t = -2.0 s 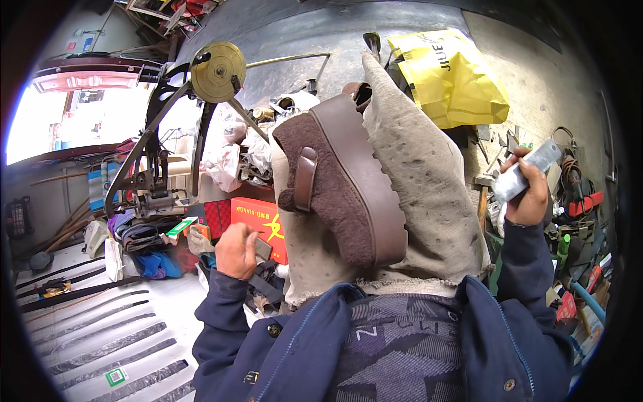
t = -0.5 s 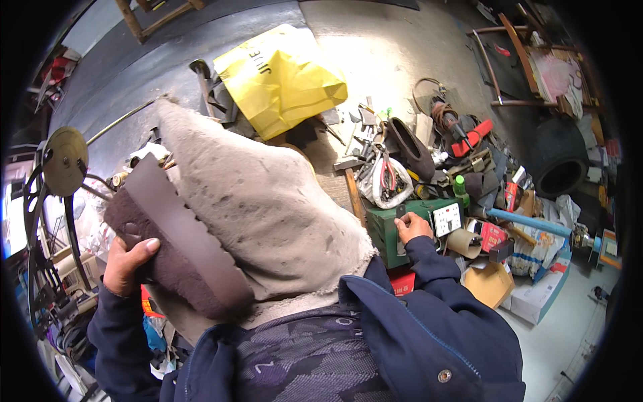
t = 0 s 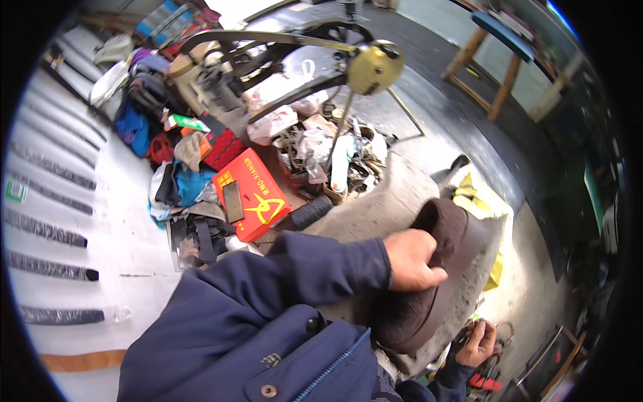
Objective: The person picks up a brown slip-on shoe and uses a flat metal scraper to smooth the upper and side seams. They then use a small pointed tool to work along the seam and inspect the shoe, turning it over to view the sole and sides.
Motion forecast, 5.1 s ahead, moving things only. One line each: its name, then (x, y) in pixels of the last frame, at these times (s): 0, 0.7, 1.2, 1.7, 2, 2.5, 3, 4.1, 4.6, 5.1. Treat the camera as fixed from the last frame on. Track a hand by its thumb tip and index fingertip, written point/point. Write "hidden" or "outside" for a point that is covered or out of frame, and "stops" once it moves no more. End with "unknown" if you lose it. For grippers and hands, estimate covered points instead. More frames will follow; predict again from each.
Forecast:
brown platform shoe with buckle: (427, 276) (390, 256) (378, 244) (371, 234) (368, 231) (367, 230) (376, 236) (444, 274) (443, 268) (410, 258)
left hand: (443, 276)/(420, 265) (405, 258)/(410, 248) (402, 238)/(405, 229) (396, 215)/(400, 208) (394, 209)/(398, 205) (395, 209)/(398, 203) (393, 217)/(396, 211) (442, 260)/(438, 243) (433, 253)/(439, 228) (401, 251)/(395, 234)
right hand: (481, 325)/(478, 323) (435, 348)/(431, 359) (393, 338)/(395, 341) (387, 359)/(379, 363) (347, 374)/(345, 374) (361, 375)/(357, 377) (402, 378)/(409, 380) (472, 295)/(487, 274) (476, 296)/(493, 276) (474, 258)/(471, 251)

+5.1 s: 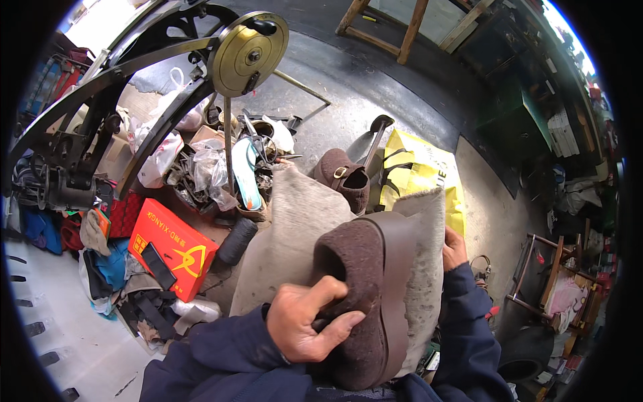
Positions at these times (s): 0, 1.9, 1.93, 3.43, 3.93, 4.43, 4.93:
brown platform shoe with buckle: (370, 296) (374, 286) (374, 286) (358, 279) (363, 280) (368, 288) (374, 288)
small pointed awl: hidden (217, 216) (209, 220) (406, 329) (405, 330) (411, 329) hidden
left hand: (361, 318)/(346, 300) (224, 231)/(224, 230) (211, 235)/(211, 233) (371, 358)/(379, 312) (372, 350)/(375, 311) (339, 276)/(331, 253) (372, 300)/(357, 262)
right hand: (433, 234)/(427, 227) (453, 263)/(447, 250) (455, 261)/(448, 248) (387, 346)/(397, 335) (387, 343)/(394, 333) (393, 343)/(398, 330) (389, 301)/(389, 300)

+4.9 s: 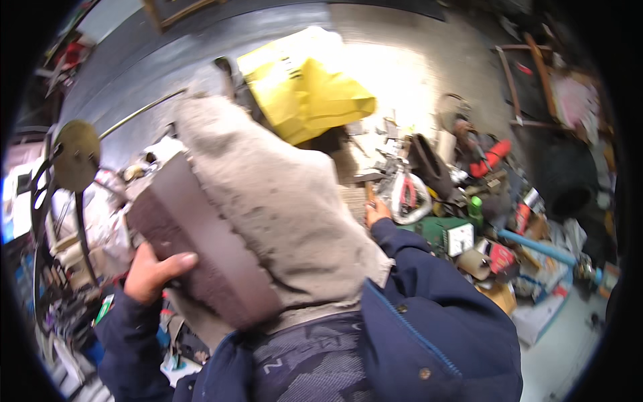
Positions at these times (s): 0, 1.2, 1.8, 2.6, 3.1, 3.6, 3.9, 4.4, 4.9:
brown platform shoe with buckle: (203, 243) (226, 243) (230, 249) (242, 240) (201, 187) (195, 221) (197, 222) (197, 233) (210, 240)
left hand: (191, 260)/(194, 225) (217, 279)/(216, 251) (179, 241)/(185, 217) (181, 210)/(193, 192) (180, 278)/(171, 245) (225, 299)/(203, 261) (205, 275)/(211, 257) (218, 301)/(222, 275) (221, 310)/(217, 259)
right hand: (368, 203)/(369, 201) (367, 133)/(357, 110) (203, 176)/(203, 144) (208, 162)/(206, 133) (230, 177)/(205, 76) (254, 230)/(247, 174) (248, 248)/(241, 179) (253, 264)/(248, 217) (264, 282)/(266, 253)

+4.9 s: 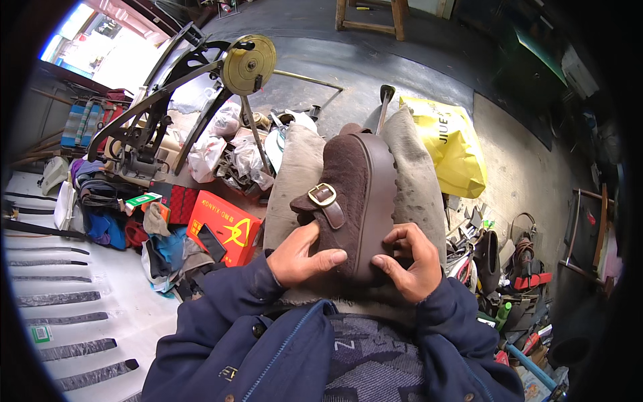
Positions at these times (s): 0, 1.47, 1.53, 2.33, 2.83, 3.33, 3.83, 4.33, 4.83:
brown platform shoe with buckle: (352, 206) (354, 214) (354, 215) (345, 212) (340, 206) (353, 206) (353, 206) (355, 199) (346, 175)
flat metal scraper: hidden (483, 303) (483, 303) hidden hidden (450, 315) (460, 296) (479, 251) (424, 175)
left hand: (345, 257)/(354, 222) (351, 215)/(351, 202) (348, 216)/(349, 201) (337, 227)/(331, 203) (333, 225)/(325, 202) (342, 217)/(337, 195) (361, 225)/(365, 212) (361, 212)/(365, 197) (355, 191)/(358, 184)
right hand: (376, 260)/(392, 240) (407, 262)/(411, 251) (424, 263)/(425, 257) (421, 267)/(423, 268) (418, 265)/(421, 269) (442, 322)/(454, 322) (446, 323)/(453, 328) (484, 244)/(469, 239) (414, 174)/(402, 169)

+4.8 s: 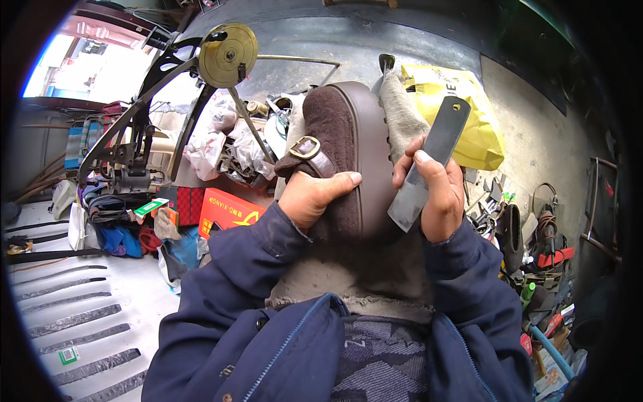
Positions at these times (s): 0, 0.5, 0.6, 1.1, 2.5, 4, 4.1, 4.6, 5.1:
brown platform shoe with buckle: (344, 161) (344, 161) (343, 161) (343, 161) (343, 164) (341, 164) (341, 165) (350, 172) (352, 172)
flat metal scraper: (430, 164) (408, 144) (406, 144) (413, 147) (401, 157) (408, 186) (409, 187) (455, 185) (471, 198)
left hand: (355, 178)/(359, 169) (354, 178)/(360, 177) (354, 179)/(360, 176) (356, 184)/(360, 169) (358, 184)/(364, 175) (351, 232)/(355, 217) (347, 232)/(348, 225) (369, 215)/(372, 212) (371, 214)/(370, 215)
right hand: (421, 155)/(407, 149) (396, 144)/(395, 135) (393, 144)/(393, 135) (394, 148)/(393, 138) (390, 158)/(389, 150) (399, 180)/(393, 186) (399, 172)/(391, 187) (420, 152)/(405, 172) (426, 163)/(412, 184)

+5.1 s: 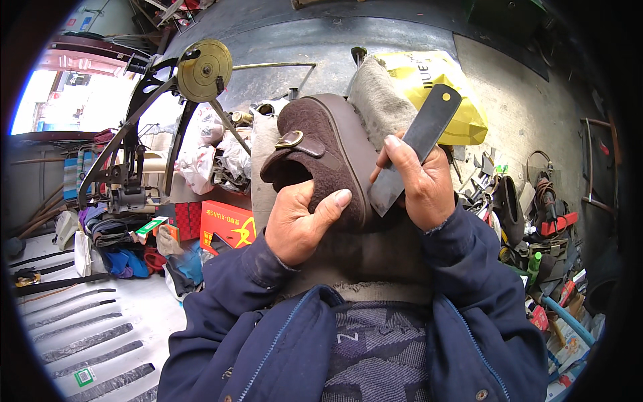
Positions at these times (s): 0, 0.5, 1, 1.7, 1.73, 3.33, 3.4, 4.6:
brown platform shoe with buckle: (323, 159) (326, 160) (332, 161) (351, 160) (351, 160) (364, 155) (368, 153) (426, 159)
flat metal scraper: (415, 149) (426, 157) (438, 166) (461, 155) (461, 156) (487, 165) (491, 163) (495, 115)
left hand: (347, 196)/(349, 198) (351, 193)/(354, 196) (356, 188)/(361, 193) (369, 159)/(379, 167) (368, 159)/(378, 168) (368, 214)/(391, 191) (377, 207)/(401, 187) (435, 182)/(441, 163)
right hand: (392, 138)/(383, 161) (404, 144)/(391, 169) (414, 153)/(399, 182) (443, 137)/(416, 167) (442, 139)/(416, 168) (473, 150)/(444, 164) (484, 140)/(451, 156) (490, 94)/(466, 115)

